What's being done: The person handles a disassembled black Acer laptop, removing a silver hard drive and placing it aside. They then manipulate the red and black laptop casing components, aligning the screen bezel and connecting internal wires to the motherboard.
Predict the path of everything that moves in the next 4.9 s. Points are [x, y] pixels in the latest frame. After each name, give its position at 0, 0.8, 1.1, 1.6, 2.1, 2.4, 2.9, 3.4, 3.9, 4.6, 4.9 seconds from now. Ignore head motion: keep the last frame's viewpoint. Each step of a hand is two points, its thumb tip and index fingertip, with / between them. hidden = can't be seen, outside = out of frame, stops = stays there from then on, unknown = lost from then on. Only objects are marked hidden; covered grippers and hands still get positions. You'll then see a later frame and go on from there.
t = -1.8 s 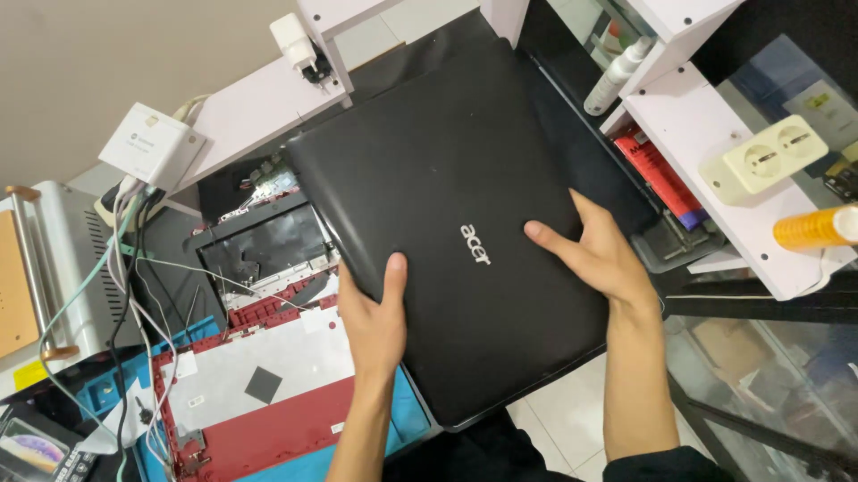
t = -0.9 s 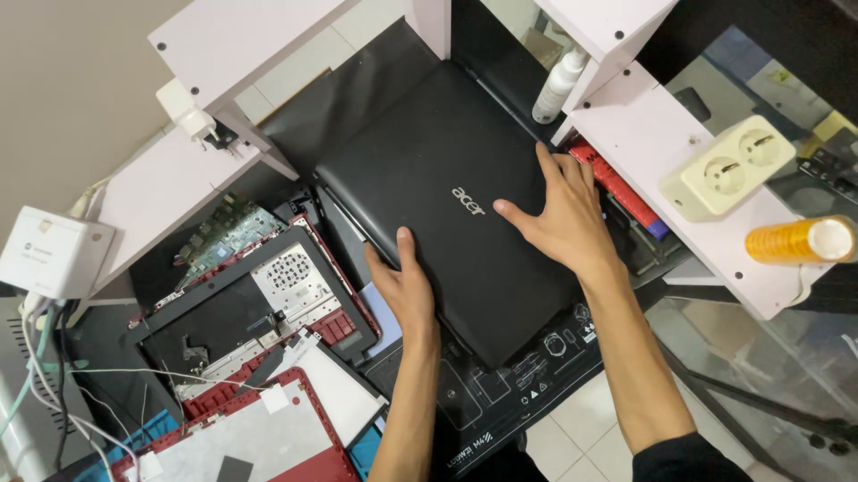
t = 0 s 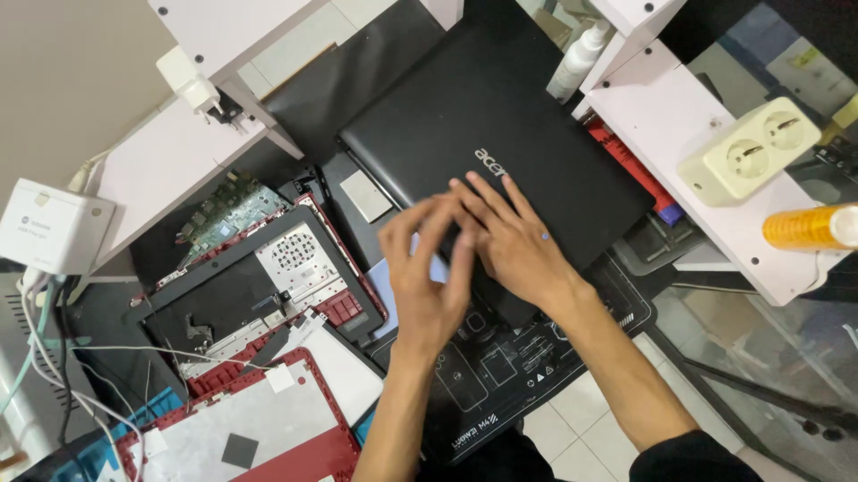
LCD screen panel: [342, 375] [342, 375] [342, 375] [342, 375] [342, 375] [342, 375] [342, 375] [328, 371] [327, 387] [424, 286] [395, 338]
red laptop lid with silver foil: [239, 435] [239, 435] [239, 435] [239, 435] [239, 435] outside outside outside outside stops
left hand: [469, 238]/[454, 203] [365, 355]/[362, 352] [243, 443]/[242, 458] outside outside outside outside outside outside outside outside
right hand: [465, 237]/[451, 194] [395, 353]/[370, 333] [338, 386]/[318, 380] [327, 369]/[310, 346] [326, 362]/[312, 320] [329, 383]/[307, 342] [318, 394]/[295, 369] [305, 384]/[291, 358] [317, 428]/[311, 354] [472, 314]/[484, 296] [421, 404]/[436, 376]

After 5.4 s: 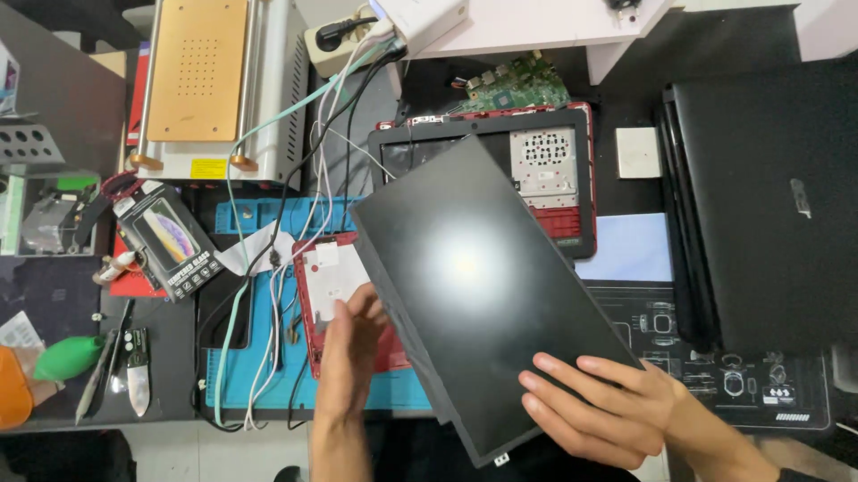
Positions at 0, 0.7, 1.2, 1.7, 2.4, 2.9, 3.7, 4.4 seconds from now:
LCD screen panel: [485, 295] [437, 240] [442, 248] [457, 272] [668, 217] [793, 228] [796, 219] [796, 219]
red palmrest with black screen bezel: [516, 167] [516, 167] [516, 167] [516, 167] [516, 167] [516, 167] [516, 167] [492, 185]
left hand: [348, 302]/[397, 286] [404, 317]/[362, 262] [421, 322]/[386, 280] [368, 310]/[361, 295] [574, 154]/[575, 137] [767, 128]/[774, 98] [502, 142]/[500, 117] [393, 172]/[381, 150]
right hand: [551, 417]/[529, 397] [595, 283]/[586, 235] [532, 286]/[544, 240] [557, 267]/[556, 241] [770, 307]/[815, 276] [841, 334]/outside [654, 213]/[683, 183] [588, 173]/[601, 174]

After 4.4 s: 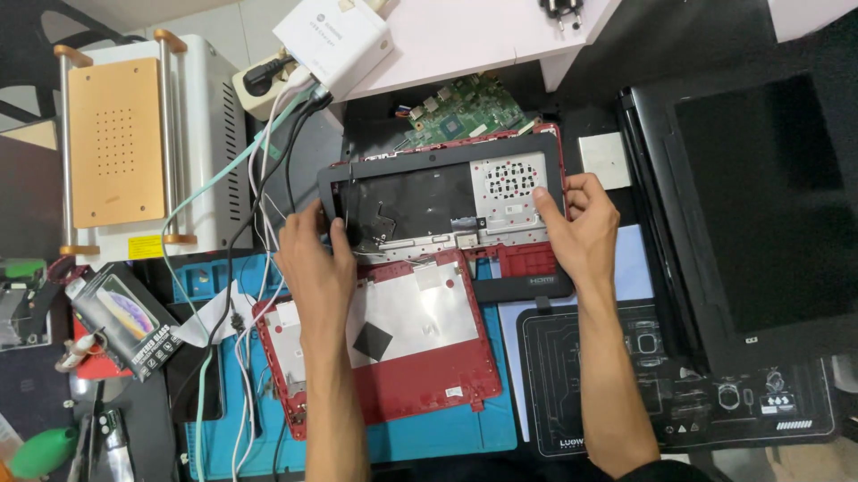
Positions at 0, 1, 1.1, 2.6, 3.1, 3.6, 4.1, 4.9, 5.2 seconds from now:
red laptop lid with silver foil: [374, 345] [378, 330] [379, 330] [392, 334] stops
red palmrest with black screen bezel: [442, 217] [456, 202] [456, 204] [462, 209] [463, 218] [516, 244] [630, 251] [765, 260] [799, 251]
green motherboard: [463, 114] [463, 114] [463, 114] [473, 112] [481, 112] [552, 134] [695, 146] outside outside
black laptop bottom case: hidden hidden hidden [549, 114] [549, 119] [548, 138] [694, 154] outside outside
left hand: [336, 221]/[319, 201] [281, 312]/[247, 294] [285, 328]/[252, 315] [378, 166]/[342, 164] [380, 164]/[357, 166] [435, 170]/[418, 170] [557, 154]/[537, 145] [756, 133]/[708, 84] [821, 117]/[794, 65]
right hand: [539, 191]/[554, 189] [544, 188]/[571, 174] [514, 205]/[535, 183] [549, 188]/[562, 160] [553, 187]/[581, 155] [619, 223]/[651, 192] [749, 265]/[813, 237] outside outside

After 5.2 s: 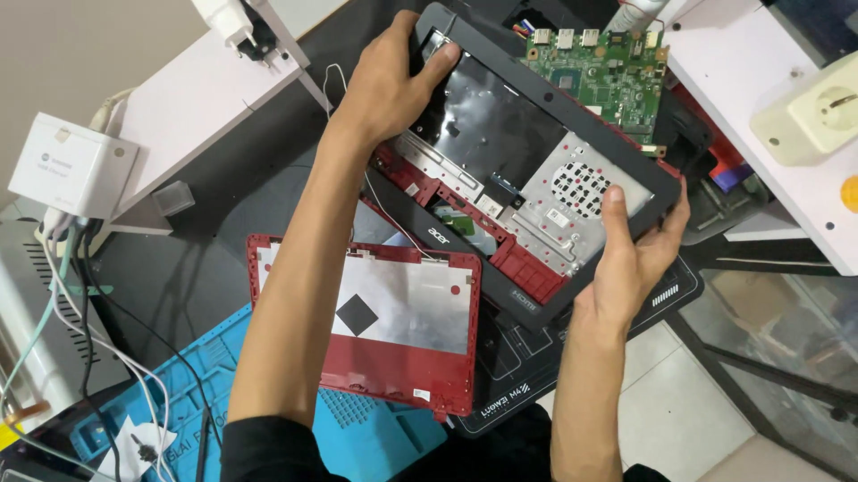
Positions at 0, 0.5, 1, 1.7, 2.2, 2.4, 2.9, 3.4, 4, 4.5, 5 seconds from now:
red laptop lid with silver foil: [359, 321] [359, 321] [359, 321] [381, 323] [362, 329] [315, 335] [255, 392] [251, 432] [326, 364] [324, 354] [315, 364]
red palmrest with black screen bezel: [516, 161] [520, 158] [514, 168] [464, 184] [461, 181] [459, 180] [456, 192] [449, 167] [432, 185] [435, 198] [435, 198]
green motherboard: [601, 80] [605, 81] [574, 89] stops
black laptop bottom case: [590, 87] [605, 93] [559, 120] stops
small metal hinge: hidden hidden hidden hidden hidden hidden hidden hidden [254, 466] [242, 451] [234, 457]
left hand: [453, 51]/[421, 16] [470, 52]/[443, 7] [471, 63]/[444, 20] [268, 297]/[234, 292] [221, 335]/[235, 340] [180, 377]/[203, 386] outside outside [198, 451]/[213, 444] [189, 453]/[183, 424] [254, 462]/[218, 446]
right hand: [613, 192]/[669, 167] [604, 199]/[681, 171] [590, 205]/[697, 161] [518, 206]/[515, 172] [518, 212]/[518, 179] [515, 211]/[536, 188] [517, 188]/[539, 171] [522, 174]/[542, 155] [507, 189]/[519, 170] [438, 223]/[419, 199] [300, 329]/[275, 296]

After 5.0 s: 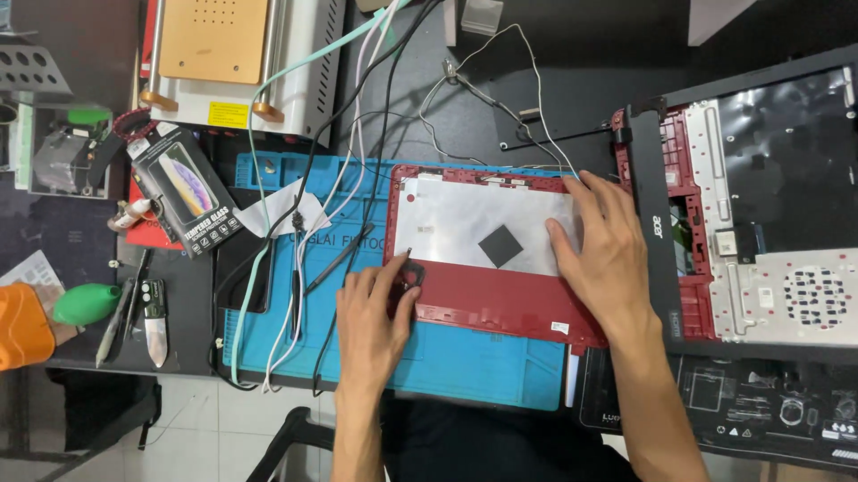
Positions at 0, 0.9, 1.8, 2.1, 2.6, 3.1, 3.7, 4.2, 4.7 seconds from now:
small metal hinge: [410, 274] [612, 217] hidden hidden hidden hidden hidden hidden hidden
left hand: [421, 292]/[406, 255] [584, 236]/[604, 209] [623, 116]/[650, 102] [428, 160]/[444, 150] [451, 179]/[451, 159] [489, 196]/[496, 177] [489, 193]/[495, 189] [484, 200]/[488, 196] unknown
right hand: [551, 223]/[568, 179] [587, 203]/[588, 189] [593, 198]/[592, 182] [575, 196]/[579, 184] [571, 197]/[578, 188] [555, 232]/[550, 230] [540, 238]/[532, 226] [527, 218]/[525, 200] [533, 199]/[544, 198]

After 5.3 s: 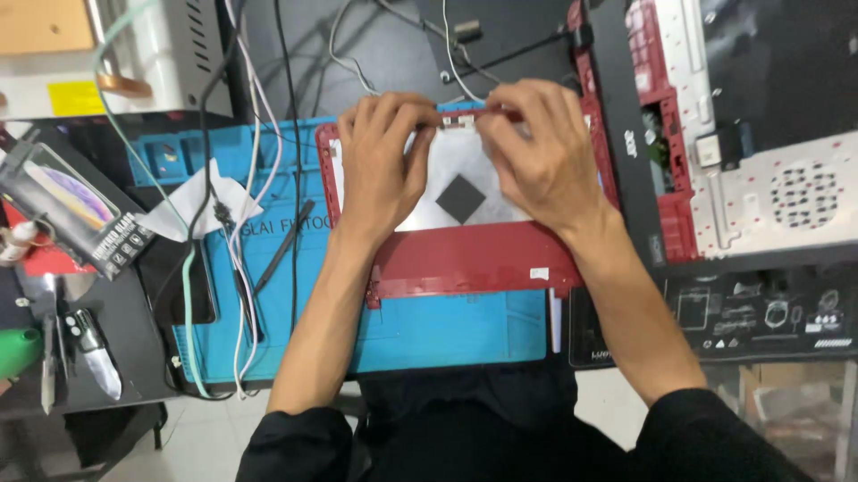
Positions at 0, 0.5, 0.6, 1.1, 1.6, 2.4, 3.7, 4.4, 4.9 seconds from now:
left hand: [431, 131]/[434, 122] [435, 159]/[438, 149] [428, 164]/[431, 157] [412, 150]/[418, 143] [403, 131]/[406, 112] [406, 137]/[418, 117] [396, 134]/[400, 124] [395, 142]/[410, 127] [367, 134]/[381, 117]
right hand: [488, 135]/[485, 116] [485, 140]/[477, 116] [490, 145]/[479, 115] [502, 151]/[500, 146] [514, 141]/[526, 139] [528, 152]/[532, 146] [824, 157]/[819, 145] [519, 139]/[530, 98] [455, 145]/[461, 135]

